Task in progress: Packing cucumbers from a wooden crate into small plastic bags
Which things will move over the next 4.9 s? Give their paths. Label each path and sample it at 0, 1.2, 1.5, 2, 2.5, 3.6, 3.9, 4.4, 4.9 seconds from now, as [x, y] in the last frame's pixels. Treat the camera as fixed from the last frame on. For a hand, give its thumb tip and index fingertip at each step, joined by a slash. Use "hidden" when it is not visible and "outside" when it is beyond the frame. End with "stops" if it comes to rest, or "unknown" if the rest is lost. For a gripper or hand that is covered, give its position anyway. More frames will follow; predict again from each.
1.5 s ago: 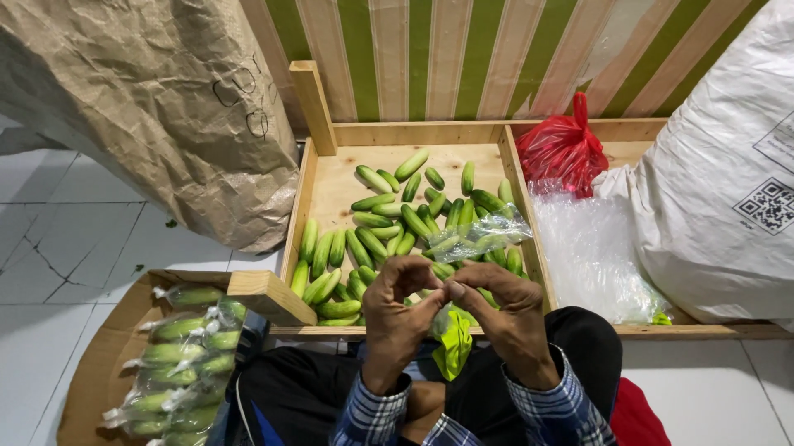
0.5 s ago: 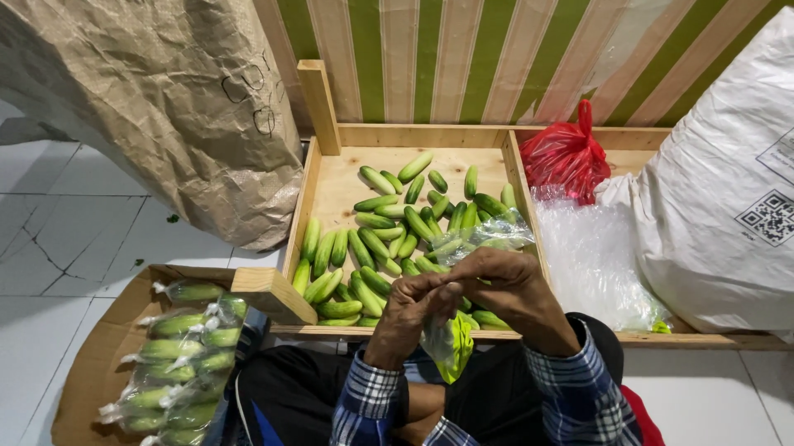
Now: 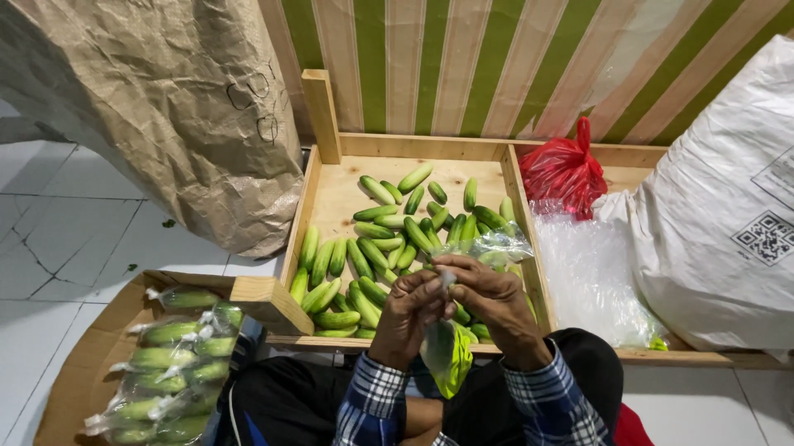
cucumber in a knotted clear bag: [438, 342] [420, 293] [435, 290] [438, 317] [432, 331] [417, 313] [412, 306] [406, 308] [403, 304]
left hand: [440, 280]/[446, 284] [422, 274]/[429, 259] [430, 286]/[444, 293] [430, 282]/[442, 279] [423, 297]/[434, 296] [409, 288]/[416, 280] [399, 287]/[400, 280] [399, 295]/[399, 286] [392, 292]/[391, 289]
right hand: [447, 290]/[440, 267] [436, 276]/[439, 266] [435, 269]/[436, 262] [439, 297]/[441, 291] [435, 309]/[435, 303] [419, 295]/[416, 292] [414, 288]/[410, 285] [412, 291]/[406, 283] [414, 305]/[407, 300]

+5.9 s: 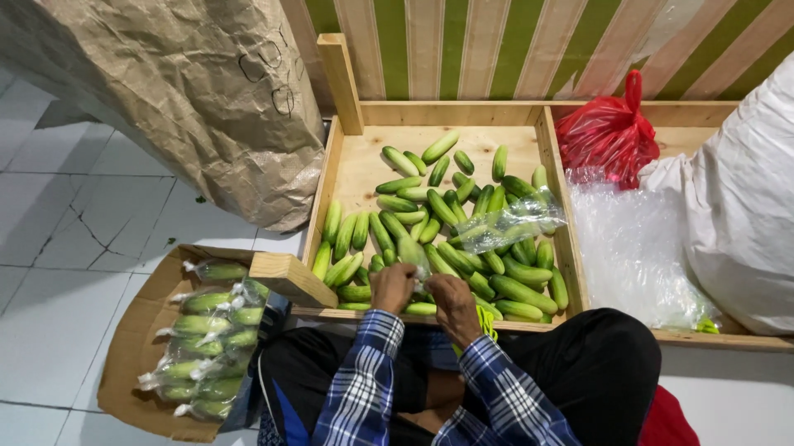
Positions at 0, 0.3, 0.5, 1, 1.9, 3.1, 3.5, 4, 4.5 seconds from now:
cucumber in a knotted clear bag: [414, 263] [427, 297] [419, 286] [436, 300] [436, 299] [447, 298] stops
left hand: [416, 280]/[418, 276] [410, 272]/[419, 262] [408, 268]/[410, 257] [418, 268]/[418, 264] [419, 284]/[419, 277] [432, 286]/[427, 271] [430, 282]/[429, 277] [431, 282]/[431, 281] [434, 274]/[423, 274]
right hand: [430, 289]/[424, 287] [429, 271]/[421, 268] [422, 260]/[418, 257] [421, 260]/[431, 251] [425, 288]/[419, 277] [439, 278]/[435, 276] [435, 275]/[431, 277] [439, 273]/[434, 276] [444, 281]/[437, 279]

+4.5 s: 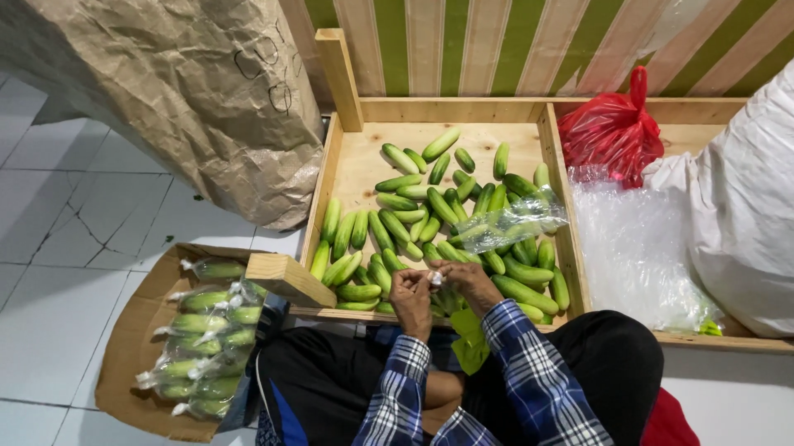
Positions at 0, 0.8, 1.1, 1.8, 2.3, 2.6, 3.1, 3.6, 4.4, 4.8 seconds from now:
left hand: [432, 275]/[421, 275] [441, 276]/[439, 274] [436, 275]/[437, 273] [440, 276]/[437, 274] [433, 275]/[434, 273] [435, 277]/[432, 278] [431, 281]/[430, 283] stops
right hand: [442, 283]/[434, 280] [449, 276]/[441, 272] [439, 284]/[439, 276] [449, 272]/[443, 272] [435, 270]/[433, 270] [432, 271]/[430, 271] [431, 272]/[428, 272] [433, 282]/[434, 262] [434, 284]/[428, 271] [433, 280]/[425, 273]

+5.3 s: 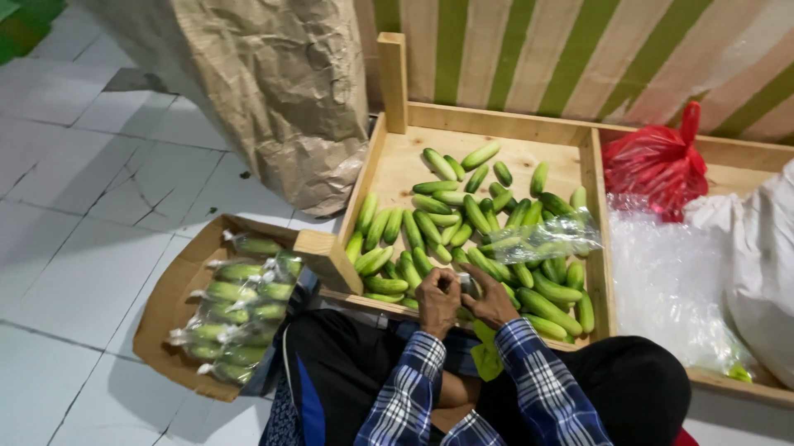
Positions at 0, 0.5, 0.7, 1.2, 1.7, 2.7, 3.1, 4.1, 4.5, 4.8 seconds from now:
cucumber in a knotted clear bag: [469, 290] [461, 278] [436, 295] [320, 328] [218, 312] [251, 328] [250, 333] [258, 309] stops
left hand: [455, 279]/[453, 281] [445, 272]/[443, 277] [415, 278]/[411, 284] [275, 316]/[272, 319] [170, 312]/[169, 316] [232, 314]/[227, 317] [230, 320]/[225, 319] [329, 297]/[332, 299] [445, 276]/[443, 273] [459, 270]/[458, 262]
right hand: [458, 296]/[459, 262] [451, 289]/[448, 253] [436, 303]/[432, 260] [356, 335]/[342, 313] [242, 318]/[251, 288] [263, 333]/[262, 317] [258, 344]/[266, 335] [362, 311]/[361, 308] [470, 278]/[468, 265] [491, 284]/[492, 272]

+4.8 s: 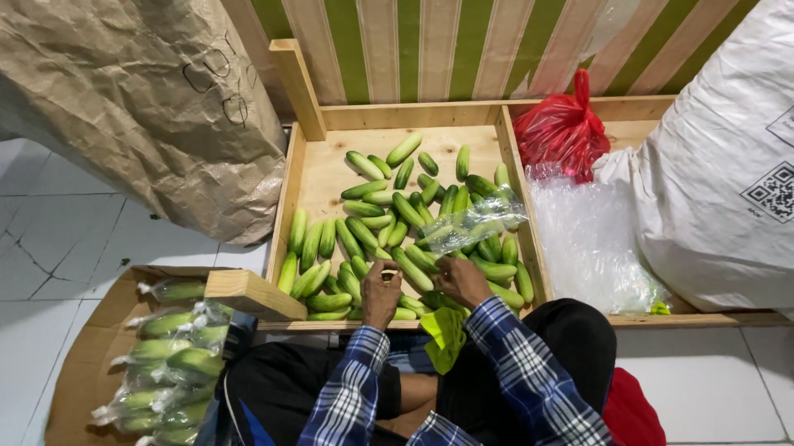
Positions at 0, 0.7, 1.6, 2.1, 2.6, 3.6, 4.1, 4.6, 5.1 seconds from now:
neon yellow-green cloth: [444, 337] [444, 337] [440, 345] [453, 300] [425, 280] [434, 315] [423, 311] [418, 339] [414, 341]
green cucumber with a dark tip: hidden hidden [394, 261] [385, 285] [422, 327] [408, 330] [402, 328] [396, 312] [400, 314]
left hand: [402, 275]/[399, 266] [412, 284]/[418, 260] [391, 255]/[389, 247] [369, 270]/[377, 249] [407, 302]/[409, 278] [395, 295]/[406, 273] [393, 296]/[401, 274] [380, 291]/[395, 269] [384, 291]/[400, 270]
right hand: [437, 280]/[436, 268] [433, 272]/[433, 261] [449, 339]/[425, 317] [472, 311]/[489, 286] [434, 297]/[432, 271] [434, 319]/[437, 298] [428, 325]/[425, 305] [419, 348]/[415, 328] [418, 355]/[416, 333]

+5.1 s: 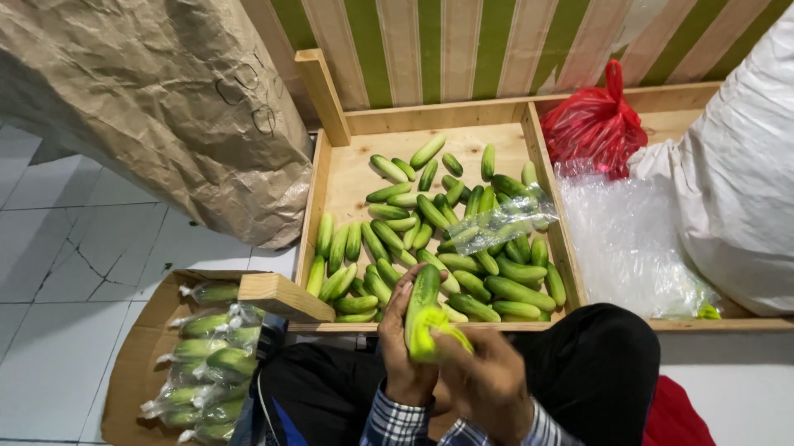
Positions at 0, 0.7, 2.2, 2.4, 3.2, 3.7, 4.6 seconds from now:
neon yellow-green cloth: [437, 334] [450, 342] [423, 315] [420, 345] [467, 354] [475, 326] [485, 326]
green cucumber with a dark tip: [423, 310] [424, 319] [425, 309] [429, 313] [425, 321] [396, 310] [422, 304]
left hand: [407, 287]/[423, 266] [412, 295]/[427, 270] [413, 287]/[423, 267] [415, 291]/[425, 274] [412, 298]/[423, 284] [383, 291]/[404, 285] [411, 285]/[417, 267]
right hand: [442, 349]/[438, 327] [449, 311]/[453, 286] [444, 321]/[445, 295] [437, 352]/[436, 327] [451, 308]/[456, 282] [475, 332]/[485, 329] [473, 229]/[471, 229]

